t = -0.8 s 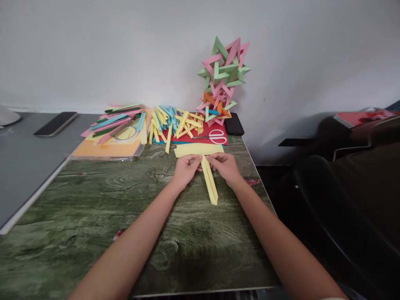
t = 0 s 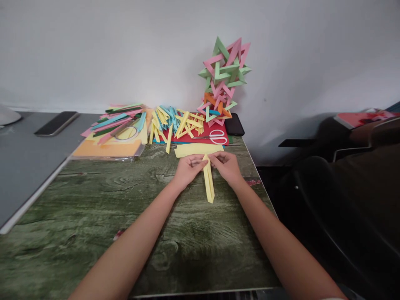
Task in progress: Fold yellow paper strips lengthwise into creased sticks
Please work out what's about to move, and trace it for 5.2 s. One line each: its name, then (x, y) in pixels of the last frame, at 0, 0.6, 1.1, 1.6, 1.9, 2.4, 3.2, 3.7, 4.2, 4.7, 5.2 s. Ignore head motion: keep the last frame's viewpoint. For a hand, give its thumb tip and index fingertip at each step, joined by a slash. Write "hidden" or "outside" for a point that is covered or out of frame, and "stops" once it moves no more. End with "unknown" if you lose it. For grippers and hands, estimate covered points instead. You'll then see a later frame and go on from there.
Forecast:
yellow paper strip with pointed ends: (209, 179) (209, 181) (208, 183) (201, 184) (200, 184) (200, 183) (197, 184) (200, 184) (198, 183) stops

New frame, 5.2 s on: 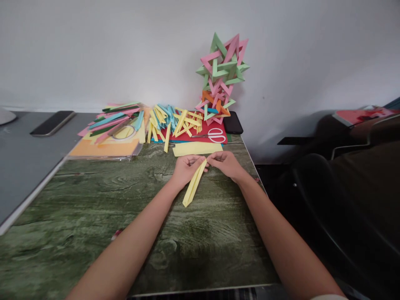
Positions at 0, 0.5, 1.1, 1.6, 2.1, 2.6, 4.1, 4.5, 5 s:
yellow paper strip with pointed ends: (194, 182) (193, 182) (205, 180) (213, 162) (217, 154) (211, 153) (205, 157) (202, 154) (198, 153)
left hand: (207, 159)/(208, 161) (207, 159)/(206, 161) (206, 159)/(206, 157) (205, 159)/(202, 155) (200, 154)/(202, 153) (202, 155)/(202, 154) (202, 156)/(202, 154) (198, 153)/(195, 150) (197, 153)/(195, 154)

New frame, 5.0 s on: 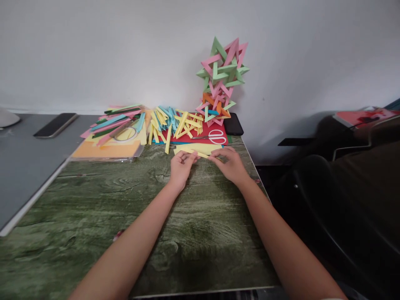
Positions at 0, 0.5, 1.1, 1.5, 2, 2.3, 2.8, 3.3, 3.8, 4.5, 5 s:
yellow paper strip with pointed ends: (199, 154) (190, 155) (186, 152) (187, 152) (197, 151) (208, 136) (221, 135) (204, 129) (200, 125) stops
yellow paper strip: (199, 148) (199, 148) (199, 148) (199, 148) (199, 148) (199, 148) (194, 149) (196, 156) (199, 155) (200, 154) (203, 148)
left hand: (198, 154)/(196, 155) (203, 157)/(203, 158) (204, 158)/(204, 157) (199, 154)/(202, 159) (184, 148)/(187, 148) (195, 155)/(191, 147) (194, 162)/(194, 152) (196, 161)/(189, 148) (196, 160)/(192, 149) (195, 160)/(191, 150) (193, 153)/(185, 146)
right hand: (210, 158)/(211, 160) (208, 160)/(209, 161) (208, 160)/(208, 160) (207, 161)/(208, 164) (218, 154)/(218, 156) (227, 147)/(226, 149) (232, 146)/(231, 147) (219, 138)/(217, 139) (227, 147)/(225, 145) (216, 153)/(221, 154) (225, 145)/(224, 144)

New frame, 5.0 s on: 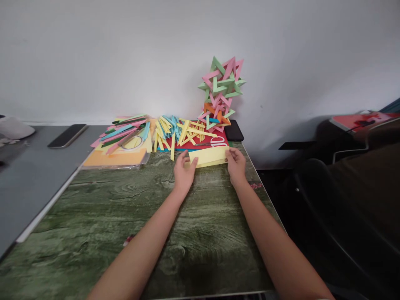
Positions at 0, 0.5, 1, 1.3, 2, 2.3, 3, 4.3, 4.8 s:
yellow paper strip: (208, 155) (211, 155) (211, 155) (212, 157) (212, 157) (212, 158) (215, 159) (214, 162) (214, 164)
left hand: (197, 160)/(190, 153) (198, 160)/(199, 157) (197, 160)/(199, 158) (199, 162)/(202, 158) (199, 160)/(202, 157) (200, 161)/(203, 159) (207, 167)/(207, 160) (207, 166)/(211, 163) (204, 163)/(205, 162)
right hand: (228, 151)/(227, 150) (202, 171)/(197, 163) (204, 164)/(203, 165) (204, 164)/(204, 165) (205, 162)/(204, 164) (206, 164)/(207, 167) (203, 163)/(203, 164) (206, 161)/(205, 160) (206, 160)/(206, 163)

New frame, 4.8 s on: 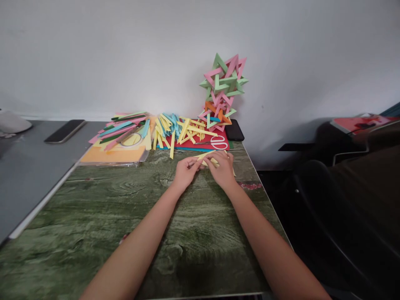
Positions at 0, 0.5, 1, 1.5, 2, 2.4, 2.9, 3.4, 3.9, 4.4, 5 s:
yellow paper strip: (214, 163) (207, 178) (207, 176) (205, 171) (201, 164) (199, 159) (198, 156) (197, 151) (196, 147) stops
left hand: (203, 161)/(204, 161) (199, 158)/(198, 159) (200, 159)/(196, 156) (199, 158)/(196, 157) (199, 158)/(198, 158) (197, 157)/(198, 157) (199, 158)/(198, 158) (201, 160)/(199, 159) (202, 161)/(199, 160) (204, 162)/(203, 163) (206, 164)/(202, 160)
right hand: (206, 159)/(205, 161) (202, 166)/(203, 168) (202, 166)/(202, 167) (202, 165)/(201, 168) (202, 165)/(202, 166) (202, 165)/(203, 166) (202, 164)/(203, 164) (204, 162)/(203, 162) (204, 162)/(203, 163) (206, 160)/(205, 162) (206, 161)/(205, 160)

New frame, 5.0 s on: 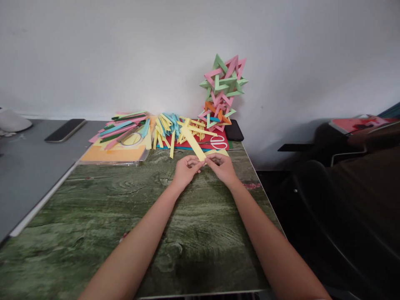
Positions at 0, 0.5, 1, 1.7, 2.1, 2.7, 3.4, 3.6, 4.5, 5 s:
yellow paper strip: (195, 146) (199, 155) (200, 157) (207, 156) (206, 154) (208, 154) (209, 154) (210, 154) (211, 154) (214, 151)
left hand: (205, 163)/(202, 160) (198, 157)/(188, 148) (198, 158)/(189, 150) (197, 156)/(199, 155) (197, 156)/(201, 157) (202, 159)/(204, 157) (203, 160)/(207, 157) (203, 160)/(207, 157) (199, 157)/(201, 156) (200, 157)/(202, 152)
right hand: (206, 160)/(205, 160) (221, 157)/(217, 154) (211, 160)/(211, 148) (224, 151)/(228, 145) (200, 165)/(199, 165) (203, 160)/(203, 161) (206, 158)/(206, 161) stops

